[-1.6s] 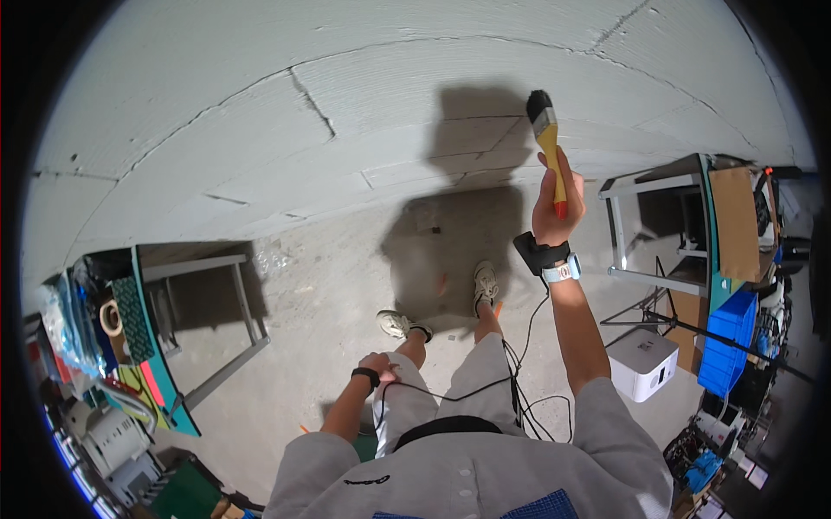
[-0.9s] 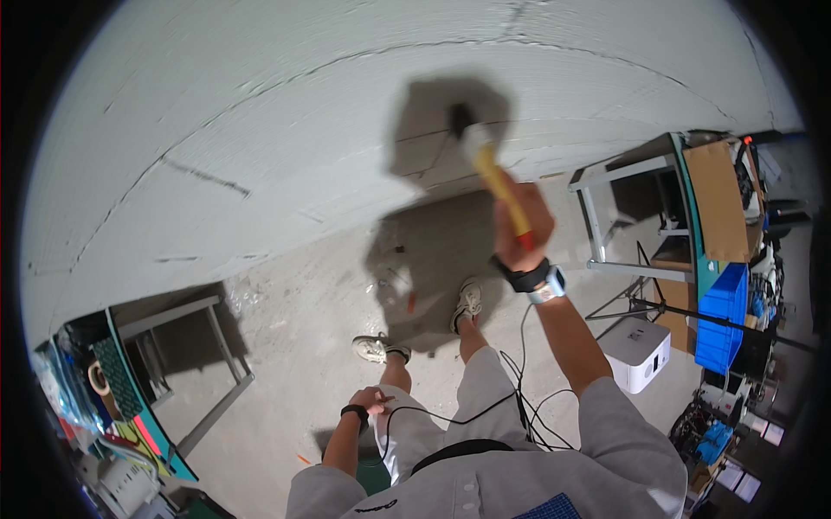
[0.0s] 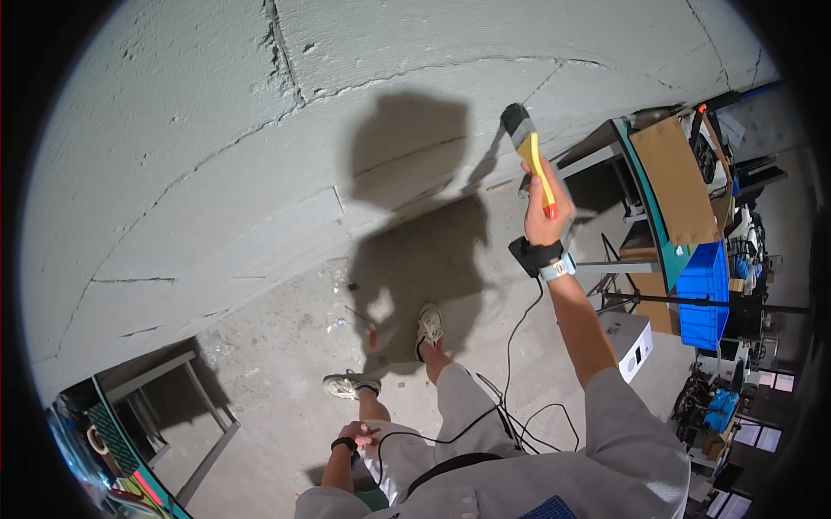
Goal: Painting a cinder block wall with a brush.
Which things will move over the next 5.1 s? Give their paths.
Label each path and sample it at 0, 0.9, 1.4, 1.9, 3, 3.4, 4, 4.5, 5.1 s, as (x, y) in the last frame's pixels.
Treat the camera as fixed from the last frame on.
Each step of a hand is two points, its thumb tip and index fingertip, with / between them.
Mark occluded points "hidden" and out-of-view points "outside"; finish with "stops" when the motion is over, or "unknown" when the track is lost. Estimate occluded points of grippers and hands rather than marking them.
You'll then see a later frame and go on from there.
yellow-handled paintbrush with red tip: (531, 154) (277, 280) (262, 263) (321, 225) (510, 160) (444, 204) (222, 301) (261, 285) (376, 228)
right hand: (532, 177)/(535, 155) (294, 293)/(281, 268) (272, 288)/(263, 257) (333, 248)/(327, 217) (518, 179)/(520, 156) (461, 226)/(459, 197) (241, 313)/(218, 295) (277, 299)/(265, 271) (384, 250)/(381, 221)

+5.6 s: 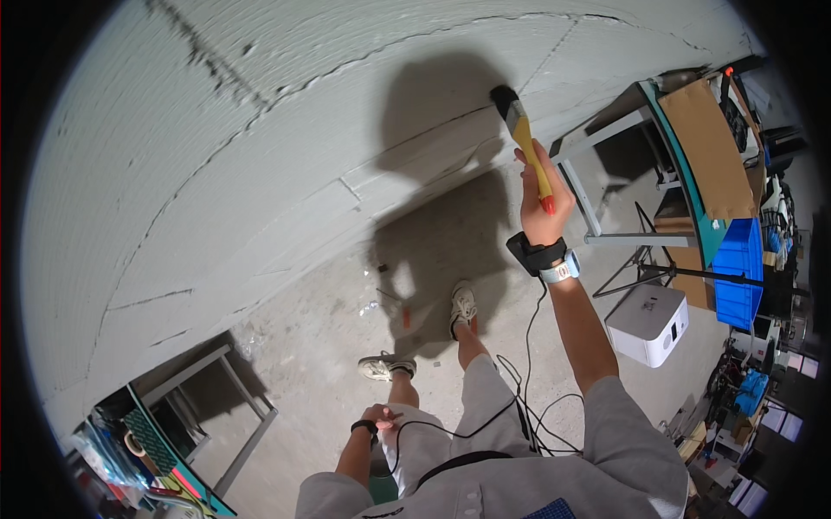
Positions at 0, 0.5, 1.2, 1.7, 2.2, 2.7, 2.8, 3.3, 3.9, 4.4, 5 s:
yellow-handled paintbrush with red tip: (523, 141) (526, 140) (657, 220) (745, 264) (748, 187) (739, 52) (730, 42) (724, 35) (716, 32) (699, 16) outside
left hand: (393, 423)/(390, 416) (407, 416)/(403, 410) (390, 355)/(388, 349) (391, 438)/(391, 432) (360, 378)/(359, 376) (407, 257)/(400, 251) (399, 269)/(392, 263) (363, 353)/(361, 348) (381, 358)/(378, 351) (380, 376)/(379, 370) (368, 367)/(369, 361)
right hand: (520, 167)/(531, 140) (533, 163)/(536, 138) (657, 232)/(660, 212) (746, 274)/(748, 254) (753, 197)/(750, 179) (735, 67)/(745, 54) (725, 56)/(734, 41) (720, 50)/(728, 35) (720, 56)/(725, 36) (702, 44)/(708, 21) (679, 26)/(675, 9)

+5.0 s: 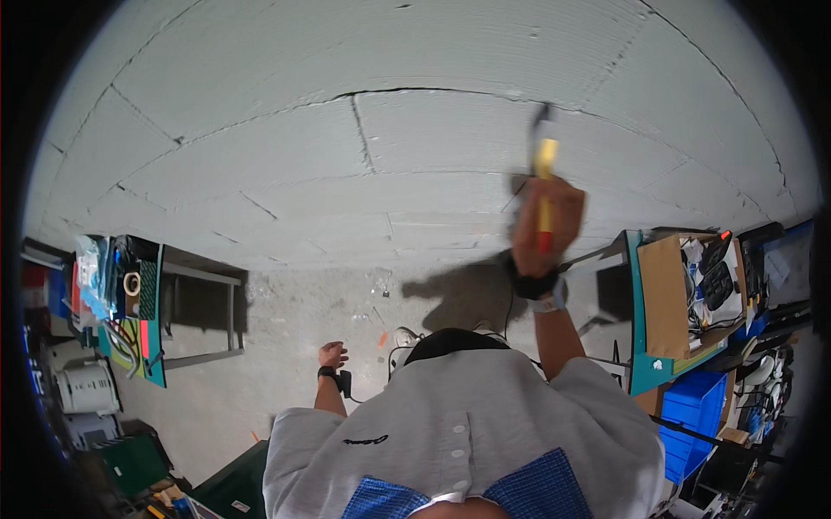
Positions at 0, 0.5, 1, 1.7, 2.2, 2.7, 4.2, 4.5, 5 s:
yellow-handled paintbrush with red tip: (545, 171) (424, 156) (390, 152) (438, 152) (490, 156) (648, 184) (450, 179) (409, 163) (445, 172)
left hand: (340, 341)/(342, 339) (333, 343)/(336, 341) (342, 350)/(344, 349) (343, 335)/(346, 334) (342, 329)/(344, 329) (349, 339)/(350, 338) (341, 368)/(344, 367) (324, 361)/(326, 361) (322, 331)/(325, 329)
right hand: (534, 186)/(533, 178) (417, 174)/(412, 167) (400, 170)/(392, 164) (442, 169)/(438, 162) (502, 174)/(500, 168) (648, 194)/(649, 187) (461, 199)/(455, 187) (414, 179)/(408, 171) (454, 192)/(451, 183)

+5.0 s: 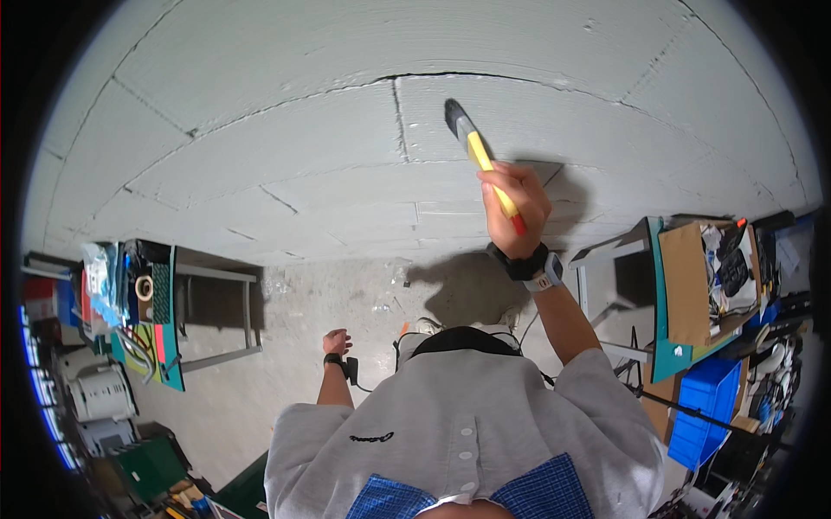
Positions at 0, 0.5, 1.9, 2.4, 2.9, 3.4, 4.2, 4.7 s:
yellow-handled paintbrush with red tip: (483, 161) (550, 162) (693, 190) (593, 185) (442, 165) (454, 168) (606, 172) (636, 180)
left hand: (343, 328)/(346, 326) (349, 323)/(351, 321) (391, 298)/(391, 296) (381, 304)/(380, 302) (365, 355)/(367, 353) (349, 327)/(353, 323) (358, 322)/(360, 320) (376, 318)/(377, 316)
right hand: (492, 181)/(490, 172) (556, 178)/(557, 172) (690, 201)/(695, 196) (594, 200)/(599, 190) (451, 183)/(445, 165) (465, 180)/(460, 168) (608, 183)/(613, 173) (639, 190)/(645, 185)

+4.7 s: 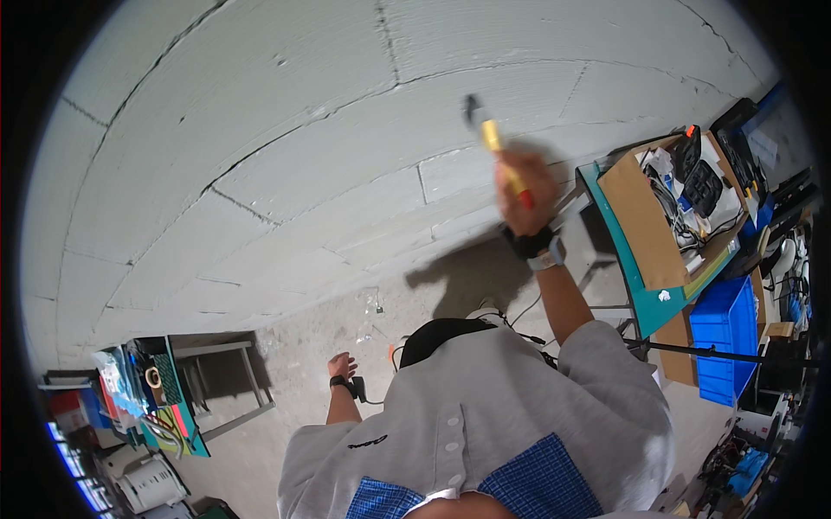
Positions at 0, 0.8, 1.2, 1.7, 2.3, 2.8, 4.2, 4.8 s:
yellow-handled paintbrush with red tip: (496, 147) (588, 128) (596, 134) (577, 140) (471, 169) (400, 191) (349, 219) (392, 202)
left hand: (344, 350)/(347, 348) (354, 334)/(355, 332) (348, 331)/(349, 329) (338, 348)/(340, 346) (334, 360)/(337, 357) (325, 369)/(328, 367) (321, 388)/(324, 385) (325, 385)/(328, 382)
right hand: (507, 155)/(507, 147) (582, 142)/(586, 128) (592, 143)/(595, 132) (565, 149)/(567, 142) (481, 179)/(476, 168) (410, 205)/(403, 194) (345, 233)/(339, 225) (399, 209)/(393, 207)

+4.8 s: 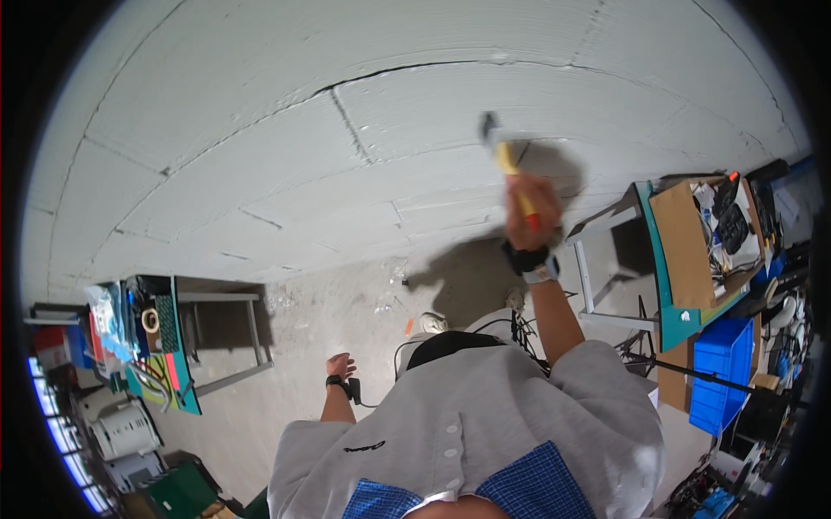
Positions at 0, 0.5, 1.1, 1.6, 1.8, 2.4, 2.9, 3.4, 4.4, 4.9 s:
yellow-handled paintbrush with red tip: (510, 169) (601, 158) (626, 155) (636, 162) (645, 168) (631, 169) (612, 165) (606, 160) (621, 178) (590, 170)
left hand: (345, 352)/(348, 350) (360, 325)/(362, 322) (388, 325)/(389, 323) (402, 313)/(402, 311) (399, 311)/(399, 309) (384, 315)/(385, 313) (378, 311)/(379, 309) (382, 323)/(382, 322) (380, 325)/(379, 319) (365, 320)/(366, 317)
right hand: (514, 178)/(512, 173) (593, 168)/(595, 163) (629, 168)/(634, 159) (635, 172)/(639, 165) (639, 177)/(643, 170) (622, 178)/(627, 170) (602, 173)/(604, 165) (594, 174)/(596, 162) (606, 182)/(607, 176) (581, 182)/(582, 175)

